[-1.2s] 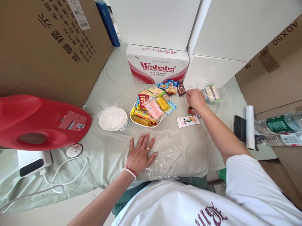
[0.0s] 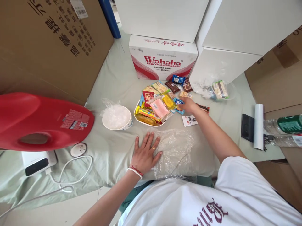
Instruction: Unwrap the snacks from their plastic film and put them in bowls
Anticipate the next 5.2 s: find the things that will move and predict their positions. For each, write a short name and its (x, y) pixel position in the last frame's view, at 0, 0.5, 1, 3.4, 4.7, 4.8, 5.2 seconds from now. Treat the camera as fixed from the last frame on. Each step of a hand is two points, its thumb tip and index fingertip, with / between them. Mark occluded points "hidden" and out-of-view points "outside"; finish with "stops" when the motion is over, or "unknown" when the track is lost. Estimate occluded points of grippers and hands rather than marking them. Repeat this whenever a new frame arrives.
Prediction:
blue cracker packet: (178, 102) (179, 93) (180, 83) (178, 75) (199, 156) (203, 156) (187, 150)
light blue snack packet: (180, 110) (177, 109) (177, 86) (170, 81) (196, 161) (200, 160) (186, 157)
left hand: (161, 152)/(160, 138) (160, 151)/(160, 138) (161, 152)/(160, 138) (161, 151)/(161, 139) (162, 164)/(156, 137) (161, 166)/(157, 138) (159, 168)/(156, 138)
right hand: (179, 104)/(178, 103) (178, 107)/(172, 103) (181, 91)/(180, 90) (173, 77)/(177, 77) (197, 161)/(197, 154) (200, 159)/(201, 153) (188, 156)/(188, 151)

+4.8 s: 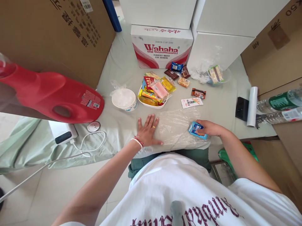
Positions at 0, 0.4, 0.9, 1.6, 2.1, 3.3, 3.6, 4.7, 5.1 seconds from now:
blue cracker packet: (198, 131) (184, 124) (164, 136) (178, 129) (168, 128) (170, 127) stops
light blue snack packet: (194, 131) (182, 127) (162, 140) (175, 131) (168, 131) (176, 127) (176, 127) (176, 127) hidden
clear plastic film sheet: (177, 128) (177, 128) (173, 128) (175, 129) (175, 129) (181, 128) (177, 129) (166, 124) (164, 124)
left hand: (162, 142)/(158, 119) (160, 143)/(156, 119) (151, 122)/(155, 120) (165, 132)/(159, 117) (164, 130)/(159, 118) (166, 132)/(159, 117) (164, 131)/(158, 117) (153, 123)/(152, 127) (155, 121)/(150, 117)
right hand: (196, 133)/(197, 129) (184, 129)/(185, 126) (163, 140)/(157, 133) (176, 130)/(175, 129) (168, 126)/(163, 122) (200, 113)/(204, 112) (183, 142)/(183, 137) (180, 115)/(177, 113) (168, 118)/(165, 117)

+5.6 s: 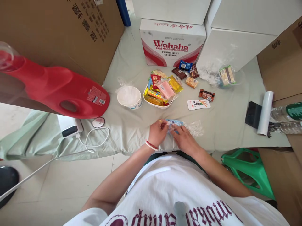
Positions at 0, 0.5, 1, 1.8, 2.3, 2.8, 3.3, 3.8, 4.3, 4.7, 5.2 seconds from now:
blue cracker packet: (175, 124) (174, 126) (166, 123) (239, 83) (232, 75) (235, 75) stops
clear plastic film sheet: (182, 127) (180, 128) (166, 123) (239, 83) (232, 75) (233, 75) stops
clear plastic film sheet: hidden hidden hidden hidden (215, 69) (214, 71) (214, 116) (189, 127) (177, 130) (182, 125) (178, 129)
left hand: (166, 124)/(167, 124) (174, 135)/(175, 125) (168, 139)/(172, 135) (157, 137)/(160, 133) (157, 137)/(161, 132) (157, 138)/(161, 133) (160, 134)/(162, 135) (187, 129)/(183, 128) (148, 134)/(148, 132) (168, 128)/(170, 126) (164, 133)/(165, 127)
right hand: (175, 137)/(168, 131) (192, 132)/(193, 131) (168, 122)/(167, 121) (248, 80)/(245, 75) (240, 66)/(236, 72) (216, 71)/(213, 70) (228, 99)/(230, 104) (208, 119)/(210, 122) (201, 120)/(204, 121) (208, 108)/(206, 109) (194, 125)/(194, 126)

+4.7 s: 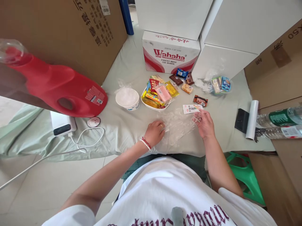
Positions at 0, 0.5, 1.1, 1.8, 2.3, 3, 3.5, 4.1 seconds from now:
clear plastic film sheet: (177, 127) (173, 132) (177, 133) (177, 134) (176, 131) (170, 132) stops
left hand: (163, 130)/(165, 128) (159, 135)/(160, 129) (158, 140)/(168, 138) (158, 131)/(154, 136) (154, 138)/(160, 132) (155, 142)/(158, 130) (154, 142)/(158, 130) (155, 145)/(158, 129)
right hand: (201, 112)/(200, 113) (188, 127)/(188, 128) (190, 130)/(191, 131) (200, 129)/(199, 129) (160, 154)/(159, 149) (188, 110)/(185, 110) (173, 88)/(176, 88) (178, 94)/(179, 90)

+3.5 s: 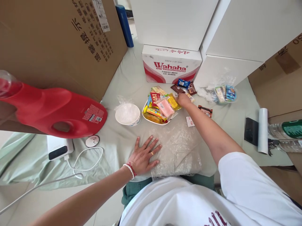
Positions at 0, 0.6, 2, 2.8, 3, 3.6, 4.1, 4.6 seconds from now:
white snack packet: (191, 121) (191, 121) (202, 124) (171, 148) (167, 145) (167, 147) (169, 149) (173, 148)
small clear pinkish snack packet: (179, 99) (181, 102) (175, 151) hidden hidden hidden hidden hidden
left hand: (158, 161)/(162, 146) (159, 165)/(162, 146) (158, 166)/(161, 145) (159, 166)/(160, 143) (159, 165)/(159, 142) (151, 162)/(153, 150) (142, 164)/(153, 154) (145, 162)/(154, 147)
right hand: (175, 99)/(178, 99) (181, 105)/(182, 101) (205, 131)/(203, 121) (177, 154)/(172, 142) (172, 152)/(168, 141) (172, 154)/(168, 141) (175, 159)/(172, 149) (183, 164)/(177, 162)

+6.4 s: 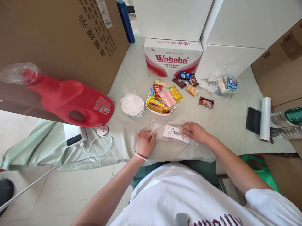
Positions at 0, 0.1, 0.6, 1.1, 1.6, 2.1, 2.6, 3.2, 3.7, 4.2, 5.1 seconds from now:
clear plastic film sheet: (173, 132) (174, 133) (175, 132) (167, 131) (166, 132) (180, 133) (182, 136) (180, 135) (170, 129) (172, 124) (242, 92)
white snack packet: (176, 133) (176, 133) (176, 133) (171, 132) (170, 132) (180, 133) (177, 134) (178, 135) (170, 129) (172, 124) (242, 92)
left hand: (155, 133)/(154, 141) (154, 132)/(152, 137) (161, 129)/(150, 119) (154, 130)/(154, 126) (152, 129)/(155, 127) (171, 137)/(176, 131) (174, 144)/(180, 134) (175, 142)/(181, 135) (172, 147)/(179, 135) (161, 138)/(159, 132) (150, 138)/(149, 134)
right hand: (182, 130)/(181, 131) (184, 127)/(183, 128) (178, 120)/(175, 120) (177, 142)/(169, 139) (176, 141)/(166, 134) (174, 143)/(168, 141) (196, 133)/(197, 130) (190, 137)/(188, 138) (177, 136)/(173, 131) (175, 129)/(173, 127) (243, 95)/(242, 93)

